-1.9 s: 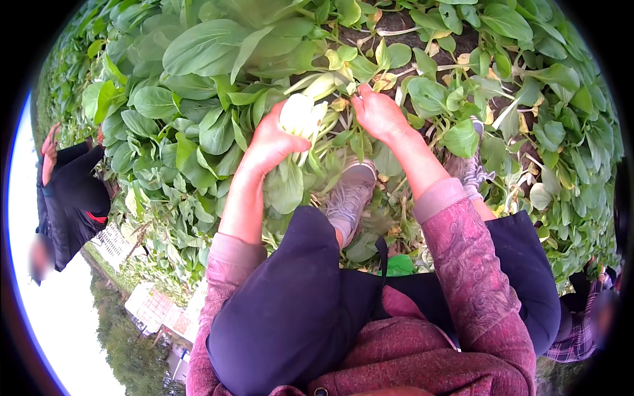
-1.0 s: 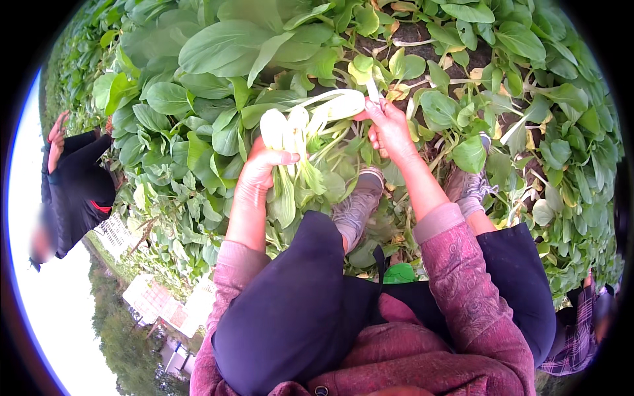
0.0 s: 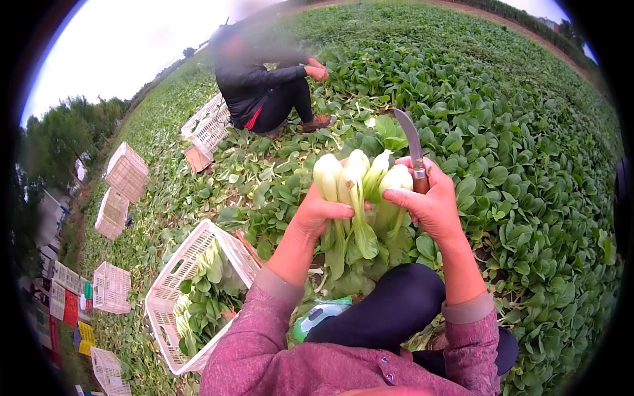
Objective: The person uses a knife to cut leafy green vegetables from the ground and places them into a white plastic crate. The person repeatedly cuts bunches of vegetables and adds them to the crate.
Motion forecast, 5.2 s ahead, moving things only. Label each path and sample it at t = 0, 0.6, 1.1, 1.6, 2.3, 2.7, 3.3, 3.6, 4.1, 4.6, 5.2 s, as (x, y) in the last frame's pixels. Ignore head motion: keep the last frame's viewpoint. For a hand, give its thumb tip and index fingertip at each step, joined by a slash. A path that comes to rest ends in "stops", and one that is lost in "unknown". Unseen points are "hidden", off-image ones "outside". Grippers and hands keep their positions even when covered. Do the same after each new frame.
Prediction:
curved knife with wooden handle: (415, 151) (326, 181) (346, 200) (359, 200) (318, 227) (315, 227) (318, 229) (321, 217) (318, 200) (344, 192) (404, 202)
bunch of bok choy: (359, 203) (293, 239) (310, 253) (322, 257) (304, 269) (301, 273) (299, 277) (305, 274) (232, 257) (220, 296) (228, 283)
left hand: (353, 212)/(360, 158) (287, 244)/(293, 204) (300, 252)/(311, 226) (317, 260)/(324, 235) (299, 271)/(308, 241) (293, 273)/(306, 245) (291, 282)/(300, 249) (300, 280)/(306, 249) (227, 259)/(228, 239) (220, 300)/(230, 286) (256, 302)/(266, 295)
right hand: (388, 191)/(399, 167) (299, 220)/(317, 199) (317, 222)/(337, 215) (334, 223)/(350, 214) (308, 255)/(312, 225) (309, 259)/(311, 231) (314, 258)/(316, 243) (310, 242)/(317, 232) (317, 210)/(314, 213) (342, 203)/(339, 206) (400, 211)/(391, 210)

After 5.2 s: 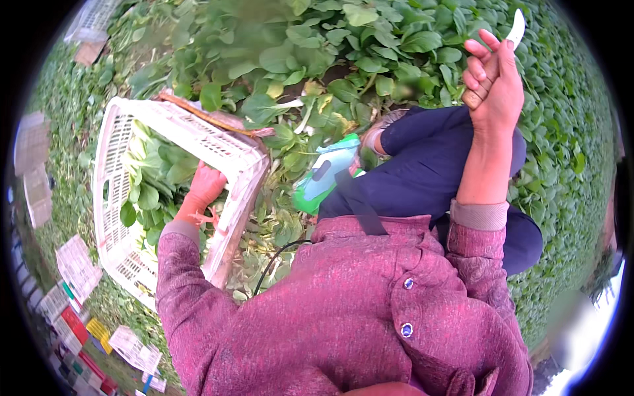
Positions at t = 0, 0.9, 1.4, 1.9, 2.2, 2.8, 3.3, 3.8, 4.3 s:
curved knife with wooden handle: (514, 38) (487, 135) (454, 118) (436, 114) (432, 114) (430, 111) (467, 113) (504, 133) (496, 118)
bunch of bok choy: hidden (449, 87) (449, 87) (444, 91) (437, 91) (436, 92) (460, 95) (495, 125) (487, 116)
left hand: (224, 175)/(234, 160) (199, 164)/(183, 166) (461, 114)/(468, 100) (437, 96)/(434, 80) (428, 92)/(423, 86) (426, 93)/(421, 87) (441, 87)/(440, 84) (494, 99)/(497, 85) (481, 121)/(477, 114)
right hand: (508, 46)/(480, 34) (478, 135)/(477, 135) (448, 119)/(445, 122) (435, 118)/(433, 121) (431, 118)/(428, 120) (429, 113)/(426, 116) (460, 108)/(455, 110) (495, 128)/(493, 126) (490, 115)/(485, 114)

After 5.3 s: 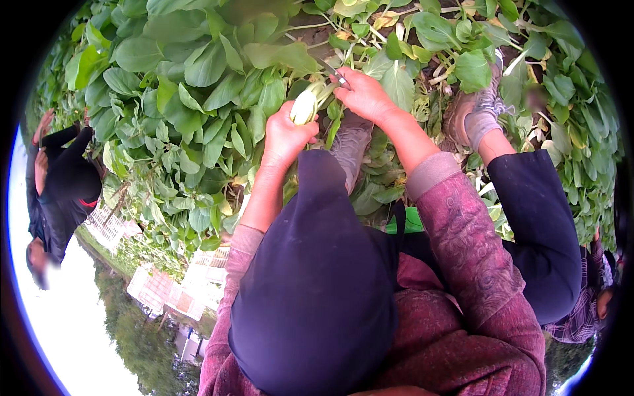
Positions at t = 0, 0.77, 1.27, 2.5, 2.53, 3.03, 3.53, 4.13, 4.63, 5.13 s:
curved knife with wooden handle: (337, 76) (354, 87) (355, 84) (339, 88) (342, 90) (340, 95) (332, 87) (361, 63) (339, 44) (322, 56)
bunch of bok choy: (304, 107) (298, 109) (288, 112) (297, 109) (297, 109) (297, 110) (296, 111) (291, 117) (291, 78) (318, 88)
left hand: (315, 125)/(310, 110) (309, 124)/(302, 109) (297, 124)/(295, 110) (298, 127)/(289, 107) (297, 127)/(288, 108) (297, 132)/(288, 115) (296, 131)/(288, 119) (300, 134)/(300, 102) (310, 98)/(297, 61) (321, 114)/(324, 73)
right hand: (333, 87)/(331, 73) (364, 100)/(367, 97) (352, 96)/(357, 100) (346, 96)/(352, 93) (347, 98)/(352, 94) (355, 106)/(356, 102) (342, 103)/(343, 99) (337, 87)/(341, 79) (334, 68)/(330, 68) (320, 67)/(330, 66)

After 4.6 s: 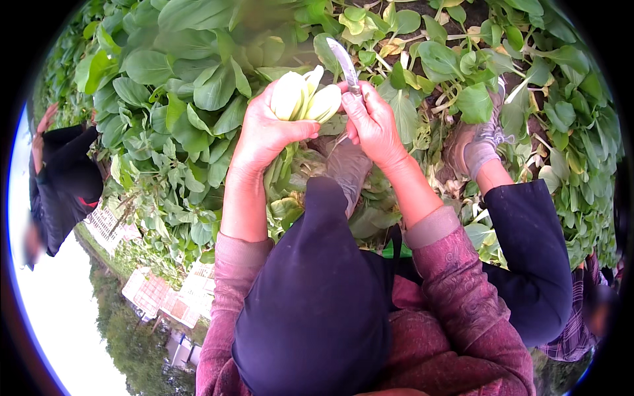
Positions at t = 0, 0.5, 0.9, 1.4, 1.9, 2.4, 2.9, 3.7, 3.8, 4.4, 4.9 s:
curved knife with wooden handle: (349, 73) (331, 81) (328, 78) (333, 89) (361, 58) (338, 71) (290, 92) (323, 88) (318, 73) (346, 56) (293, 81)
bunch of bok choy: (300, 107) (327, 119) (284, 96) (264, 117) (268, 133) (264, 106) (236, 118) (254, 134) (262, 126) (266, 118) (220, 90)
left hand: (317, 128)/(306, 88) (327, 144)/(332, 102) (287, 113)/(279, 90) (272, 122)/(270, 105) (286, 143)/(277, 97) (275, 108)/(266, 76) (242, 118)/(230, 94) (261, 135)/(246, 101) (269, 138)/(252, 98) (282, 145)/(262, 77) (226, 96)/(211, 72)
right hand: (342, 99)/(339, 97) (328, 92)/(338, 91) (332, 88)/(340, 86) (331, 96)/(336, 90) (335, 91)/(342, 76) (334, 87)/(330, 88) (297, 106)/(307, 101) (314, 108)/(321, 104) (302, 101)/(309, 92) (287, 98)/(309, 81) (293, 101)/(298, 96)

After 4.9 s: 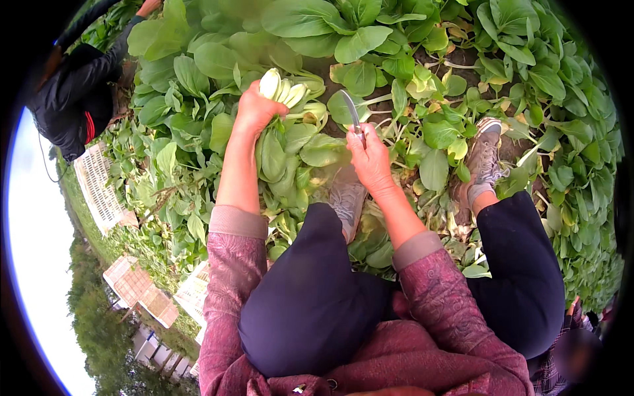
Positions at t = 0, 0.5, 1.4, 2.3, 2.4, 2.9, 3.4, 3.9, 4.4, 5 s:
curved knife with wooden handle: (354, 116) (333, 99) (327, 95) (323, 98) (333, 95) (343, 90) (388, 77) (411, 85) (415, 94) (341, 121)
bunch of bok choy: (280, 104) (285, 123) (278, 130) (276, 136) (286, 132) (280, 149) (267, 162) (350, 136) (307, 145) (280, 141)
left hand: (287, 111)/(274, 84) (290, 130)/(277, 107) (287, 136)/(276, 112) (285, 145)/(274, 121) (285, 146)/(273, 121) (289, 156)/(274, 127) (282, 177)/(270, 121) (358, 144)/(352, 113) (305, 136)/(319, 112) (284, 139)/(276, 114)
right hand: (351, 134)/(354, 130) (334, 110)/(342, 108) (329, 103)/(336, 100) (323, 109)/(329, 108) (326, 113)/(329, 113) (337, 105)/(337, 108) (364, 100)/(367, 88) (376, 110)/(382, 107) (391, 105)/(396, 106) (343, 135)/(347, 131)

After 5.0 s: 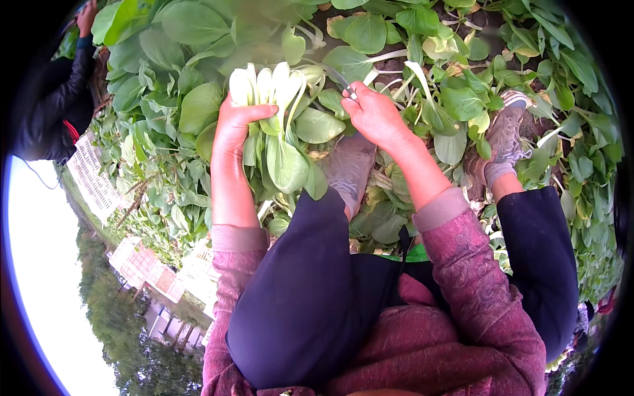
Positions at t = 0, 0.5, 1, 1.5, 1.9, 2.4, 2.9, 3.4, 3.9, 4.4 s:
curved knife with wooden handle: (342, 83) (346, 84) (350, 90) (331, 81) (326, 71) (308, 41) (106, 342) (166, 349) (198, 325) (196, 354)
bunch of bok choy: (269, 111) (277, 122) (275, 124) (272, 126) (257, 134) (240, 172) (151, 309) (221, 340) (242, 322) (245, 329)
single bok choy leaf: hidden hidden hidden hidden hidden hidden hidden (250, 344) (286, 340) (278, 368)
left hand: (274, 109)/(264, 79) (280, 126)/(274, 102) (275, 129)/(272, 106) (273, 131)/(271, 108) (255, 138)/(259, 111) (236, 187)/(224, 130) (151, 318)/(108, 292) (216, 342)/(179, 321) (240, 318)/(205, 297) (235, 339)/(217, 310)
right hand: (345, 100)/(350, 95) (345, 89)/(348, 81) (351, 97)/(353, 92) (334, 95)/(338, 91) (334, 104)/(341, 102) (289, 87)/(290, 59) (119, 342)/(134, 325) (184, 350)/(195, 340) (229, 335)/(225, 317) (213, 357)/(211, 342)

